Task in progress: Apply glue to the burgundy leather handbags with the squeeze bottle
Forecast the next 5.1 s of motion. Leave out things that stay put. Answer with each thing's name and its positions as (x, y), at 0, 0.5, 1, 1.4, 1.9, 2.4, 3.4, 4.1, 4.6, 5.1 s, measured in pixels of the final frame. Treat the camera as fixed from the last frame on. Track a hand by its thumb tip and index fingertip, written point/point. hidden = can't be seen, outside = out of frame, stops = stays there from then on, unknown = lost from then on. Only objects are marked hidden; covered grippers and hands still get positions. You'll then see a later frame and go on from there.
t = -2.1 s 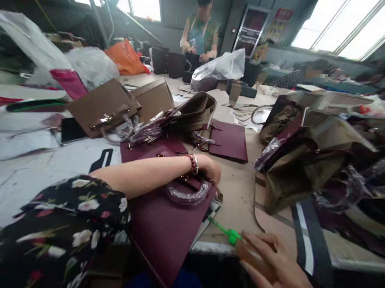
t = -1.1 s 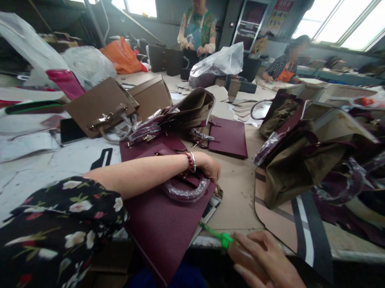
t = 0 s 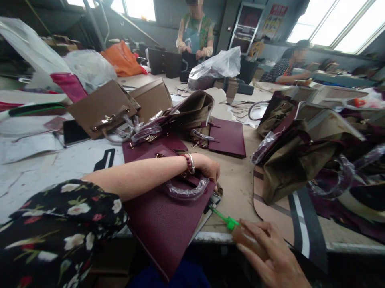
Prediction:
burgundy leather handbag: (169, 210) (169, 208) (162, 207) (162, 209) (161, 209) (170, 199) (174, 188) (173, 185) (172, 187) (168, 187)
glue squeeze bottle with green nozzle: (248, 239) (235, 268) outside outside outside (233, 283) (230, 240) (233, 234) (228, 232) (224, 238)
left hand: (215, 192)/(210, 187) (216, 192)/(211, 188) (216, 191)/(211, 186) (216, 190)/(212, 184) (218, 192)/(214, 185) (227, 172)/(219, 166) (226, 173)/(213, 168) (224, 175)/(220, 169) (223, 178)/(214, 170) (221, 179)/(207, 170)

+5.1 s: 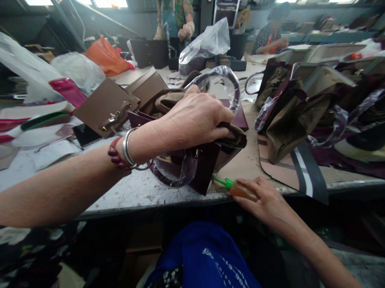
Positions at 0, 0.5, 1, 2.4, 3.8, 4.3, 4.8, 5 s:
burgundy leather handbag: (189, 150) (189, 156) (185, 159) (158, 172) (169, 204) (165, 200) (162, 200) (165, 198)
glue squeeze bottle with green nozzle: (241, 191) (240, 188) (238, 193) (238, 209) (235, 224) (234, 228) (230, 236) (226, 253)
left hand: (233, 132)/(219, 131) (229, 137)/(217, 138) (225, 140)/(212, 139) (196, 188)/(193, 183) (164, 225)/(170, 223) (147, 241)/(157, 232) (147, 247)/(154, 240) (148, 247)/(153, 237)
right hand: (238, 196)/(235, 182) (238, 191)/(237, 177) (236, 198)/(233, 183) (235, 215)/(231, 196) (232, 230)/(227, 211) (231, 234)/(226, 213) (227, 245)/(223, 222) (223, 264)/(216, 235)

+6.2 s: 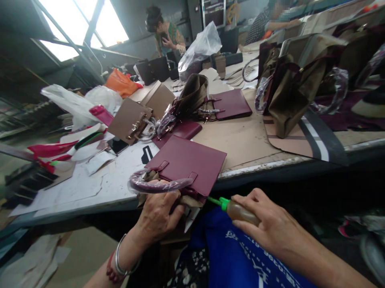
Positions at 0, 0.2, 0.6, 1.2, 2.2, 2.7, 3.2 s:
glue squeeze bottle with green nozzle: (241, 213) (236, 226) (232, 231) (228, 250) (233, 240) (236, 236) (237, 229)
right hand: (238, 219)/(229, 201) (235, 229)/(224, 208) (232, 240)/(220, 218) (226, 263)/(213, 236) (226, 247)/(217, 229) (233, 240)/(223, 223) (232, 235)/(225, 217)

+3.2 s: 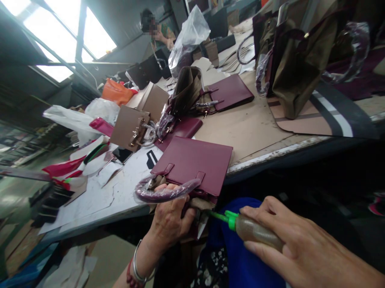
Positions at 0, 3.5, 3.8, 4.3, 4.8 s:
glue squeeze bottle with green nozzle: (256, 230) (263, 121) (283, 117) stops
right hand: (251, 236)/(240, 217) (251, 132)/(263, 110) (307, 153)/(306, 144) unknown

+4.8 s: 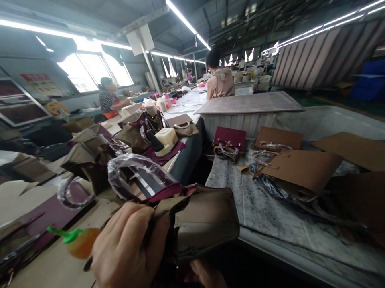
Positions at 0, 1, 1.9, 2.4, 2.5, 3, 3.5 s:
burgundy leather handbag: (174, 224) (194, 183) (194, 180) (206, 161) (208, 159) (214, 153) (210, 157)
left hand: (163, 211)/(158, 221) (194, 171)/(190, 178) (190, 162)/(186, 169) (211, 163)/(208, 169) (214, 162)/(211, 167) (211, 153)/(209, 160) (189, 159)/(194, 162)

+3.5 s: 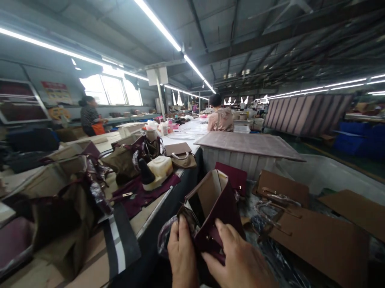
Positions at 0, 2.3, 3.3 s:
burgundy leather handbag: (211, 214) (221, 213) (219, 220)
left hand: (183, 216)/(189, 218) (202, 232)/(202, 233) outside
right hand: (215, 249)/(213, 221) (207, 217)/(204, 219) (208, 235)/(208, 221)

